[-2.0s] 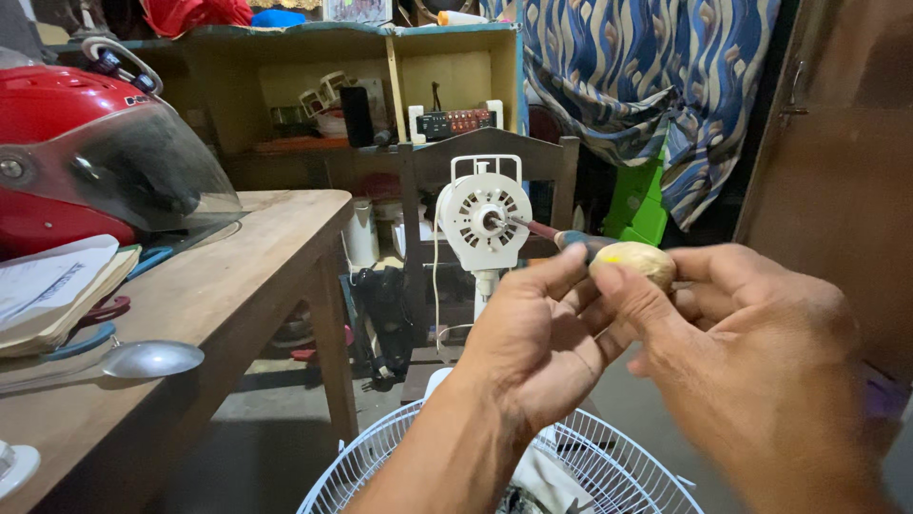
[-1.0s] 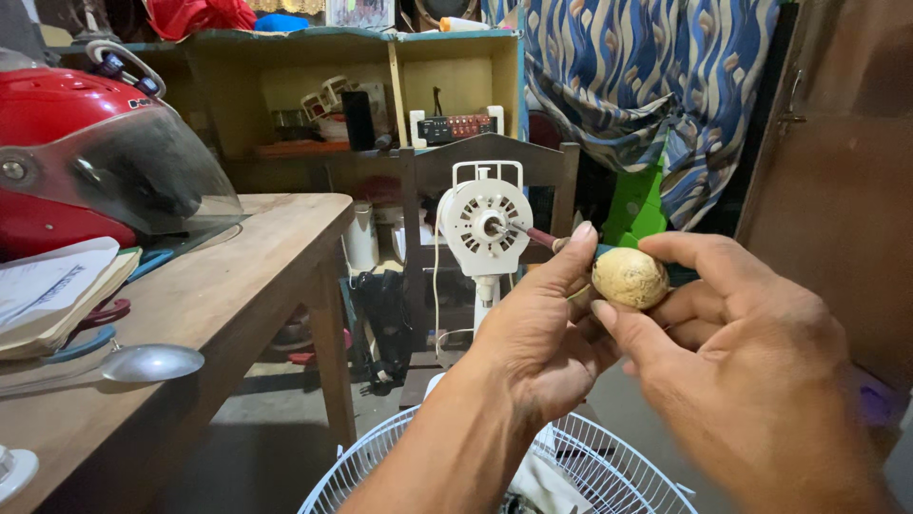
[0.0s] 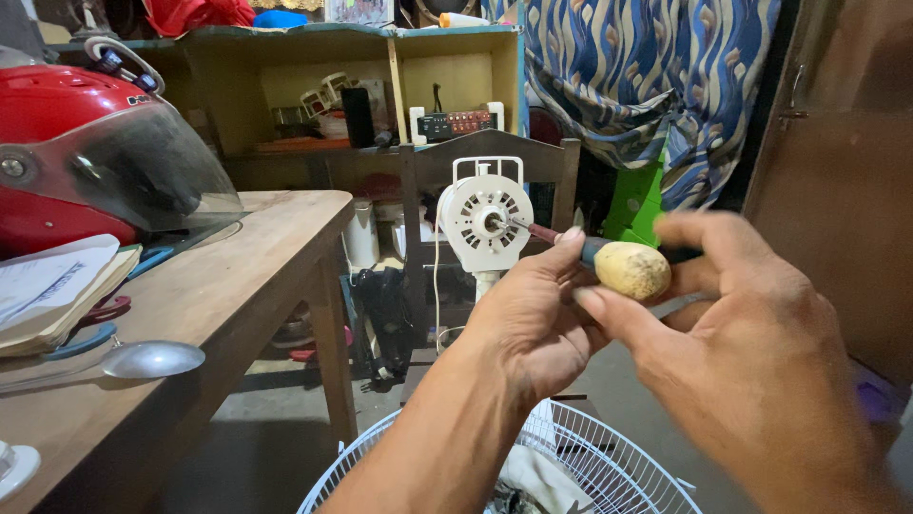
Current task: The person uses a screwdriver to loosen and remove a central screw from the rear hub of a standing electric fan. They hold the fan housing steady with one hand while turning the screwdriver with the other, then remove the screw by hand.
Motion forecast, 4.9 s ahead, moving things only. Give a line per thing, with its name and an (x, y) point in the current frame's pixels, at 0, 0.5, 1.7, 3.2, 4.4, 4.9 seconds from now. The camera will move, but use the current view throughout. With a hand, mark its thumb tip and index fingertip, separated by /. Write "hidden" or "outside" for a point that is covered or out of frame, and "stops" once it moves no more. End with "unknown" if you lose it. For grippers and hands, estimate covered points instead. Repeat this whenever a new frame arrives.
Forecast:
left hand: (568, 228)/(608, 246) (571, 230)/(607, 247) (579, 226)/(606, 245) (512, 233)/(526, 233) (510, 230)/(515, 231) (509, 223)/(517, 231)
right hand: (606, 294)/(668, 247) (611, 287)/(660, 302) (606, 301)/(646, 252) (606, 284)/(643, 238) (579, 268)/(619, 266) (583, 274)/(620, 269)

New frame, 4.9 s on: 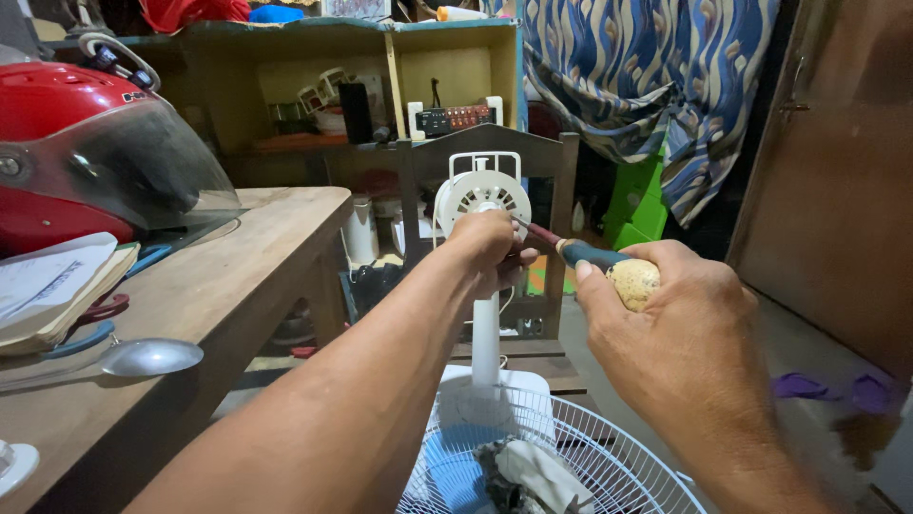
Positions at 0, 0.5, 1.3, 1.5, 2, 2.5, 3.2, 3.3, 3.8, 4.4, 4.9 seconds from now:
screwdriver with blue and cream handle and red shaft sleeve: (581, 254) (577, 264) (581, 266) (577, 272) (574, 278) (582, 279) (579, 282) (578, 284) (586, 290) (580, 295) (565, 311)
left hand: (509, 221)/(517, 230) (492, 228)/(507, 234) (498, 220)/(503, 233) (498, 223)/(499, 237) (481, 241)/(477, 253) (154, 271)/(118, 255) (161, 246)/(147, 223) (222, 239)/(215, 214) (454, 285)/(456, 287) (414, 245)/(423, 248) (401, 241)/(408, 247)
right hand: (584, 273)/(621, 267) (575, 295)/(609, 282) (583, 298)/(616, 283) (580, 300)/(614, 288) (570, 307)/(611, 294) (581, 311)/(616, 299) (574, 313)/(609, 301) (577, 320)/(610, 306) (587, 327)/(611, 312) (634, 336)/(648, 318) (616, 348)/(628, 340)

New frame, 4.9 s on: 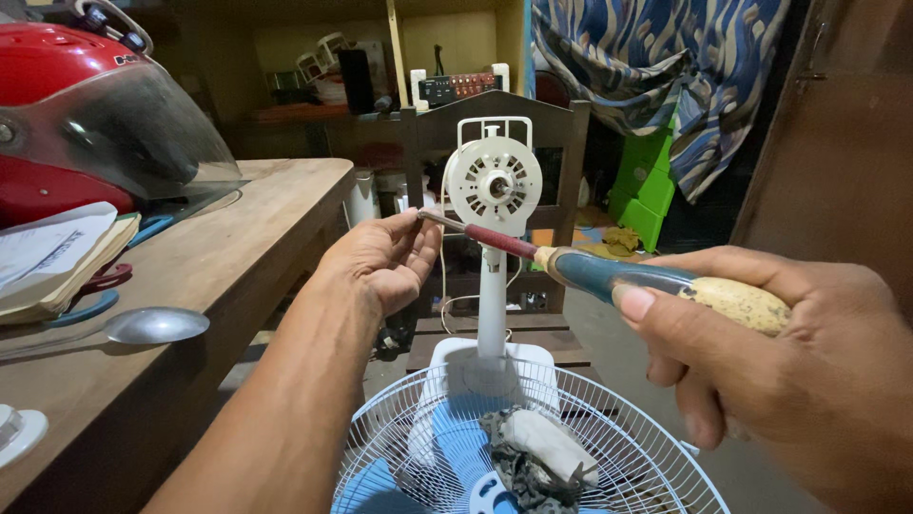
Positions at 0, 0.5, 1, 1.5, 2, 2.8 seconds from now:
screwdriver with blue and cream handle and red shaft sleeve: (585, 273) (581, 287) (567, 299) (552, 263) (548, 261) (540, 247)
small metal screw: (422, 214) (415, 223) (428, 226) (480, 195) stops
left hand: (410, 207)/(418, 213) (402, 216)/(413, 223) (414, 219)/(429, 223) (483, 193)/(486, 193) stops
right hand: (640, 308)/(650, 301) (635, 316)/(649, 341) (603, 325)/(613, 331) (545, 310)/(581, 267) (539, 300)/(564, 264) (523, 279)/(557, 245)

